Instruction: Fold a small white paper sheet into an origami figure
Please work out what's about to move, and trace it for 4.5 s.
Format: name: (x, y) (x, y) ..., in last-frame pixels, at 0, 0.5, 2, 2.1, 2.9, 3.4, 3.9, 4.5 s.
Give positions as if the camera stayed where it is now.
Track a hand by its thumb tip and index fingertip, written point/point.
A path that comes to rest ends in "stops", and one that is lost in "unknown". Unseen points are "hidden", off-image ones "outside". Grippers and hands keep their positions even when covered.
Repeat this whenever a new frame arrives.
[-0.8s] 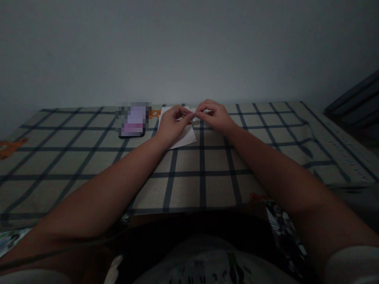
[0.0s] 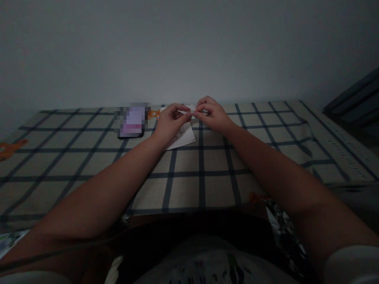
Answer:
left hand: (195, 115)/(188, 112) (195, 114)/(180, 95) (195, 112)/(193, 116) (195, 114)/(194, 116) (197, 118)/(197, 120) (198, 118)/(195, 122) (196, 114)/(193, 117) (195, 114)/(191, 120)
right hand: (193, 114)/(195, 115) (193, 114)/(194, 116) (194, 108)/(196, 108) (193, 111)/(195, 111) (194, 118)/(197, 113) stops

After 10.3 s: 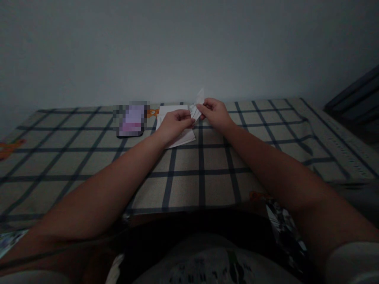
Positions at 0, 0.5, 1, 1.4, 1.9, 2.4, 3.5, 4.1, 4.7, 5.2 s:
small folded white origami paper: (197, 107) (196, 107) (197, 111) (193, 108) (190, 114) (192, 120) (193, 122) stops
left hand: (198, 122)/(196, 120) (199, 115)/(197, 120) (195, 117)/(189, 121) (192, 110)/(187, 112) (188, 106)/(184, 114) (192, 111)/(190, 115) (191, 112)/(189, 118) (189, 110)/(189, 111) stops
right hand: (193, 104)/(199, 110) (192, 102)/(200, 110) (193, 109)/(197, 113) (193, 108)/(196, 108) (192, 116)/(197, 116) (190, 113)/(195, 117) (189, 116)/(198, 118) (189, 117)/(197, 120) stops

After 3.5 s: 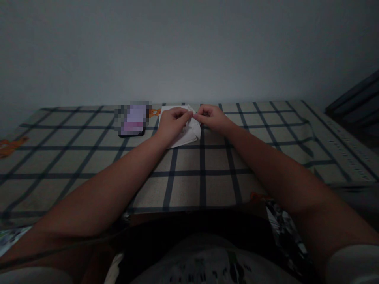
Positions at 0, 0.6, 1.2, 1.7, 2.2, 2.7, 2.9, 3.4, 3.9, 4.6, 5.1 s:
small folded white origami paper: (194, 122) (193, 124) (193, 125) (193, 124) (193, 125) (193, 124) (193, 125) (190, 124) (194, 115) (192, 111) (193, 112)

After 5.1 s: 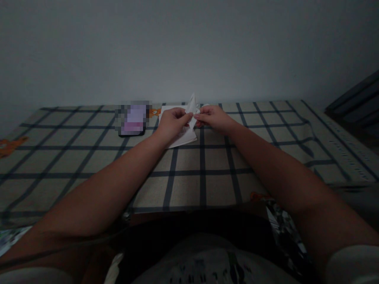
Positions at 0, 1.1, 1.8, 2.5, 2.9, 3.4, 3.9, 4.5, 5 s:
small folded white origami paper: (193, 111) (194, 118) stops
left hand: (193, 115)/(189, 120) (196, 119)/(193, 120) (198, 118)/(194, 121) (197, 118)/(193, 122) (196, 117)/(192, 121) (196, 118)/(191, 121) (197, 121)/(193, 124) (197, 122)/(194, 125) (199, 118)/(196, 122)
right hand: (190, 117)/(198, 120) (192, 108)/(202, 115) (194, 105)/(202, 114) (193, 105)/(201, 116) (192, 113)/(196, 115) (195, 107)/(200, 118) (198, 117)/(200, 119) (202, 119)/(205, 124) (196, 114)/(202, 117)

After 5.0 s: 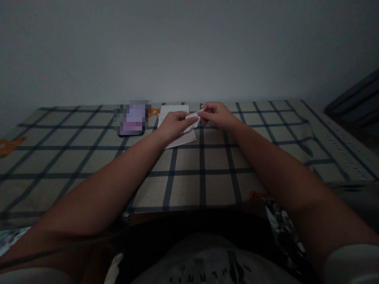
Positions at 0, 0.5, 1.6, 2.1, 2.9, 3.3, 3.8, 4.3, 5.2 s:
left hand: (199, 118)/(195, 122) (194, 108)/(192, 114) (193, 112)/(186, 116) (194, 109)/(193, 110) (190, 113)/(189, 109) (193, 116)/(188, 109) (192, 111)/(192, 110) (191, 113)/(190, 106) (193, 119)/(191, 107)
right hand: (195, 114)/(202, 117) (190, 119)/(199, 120) (191, 123)/(194, 116) (192, 119)/(197, 114) (195, 114)/(200, 115) (192, 113)/(196, 106) (194, 113)/(197, 101) (193, 116)/(194, 113) (194, 124)/(193, 121)

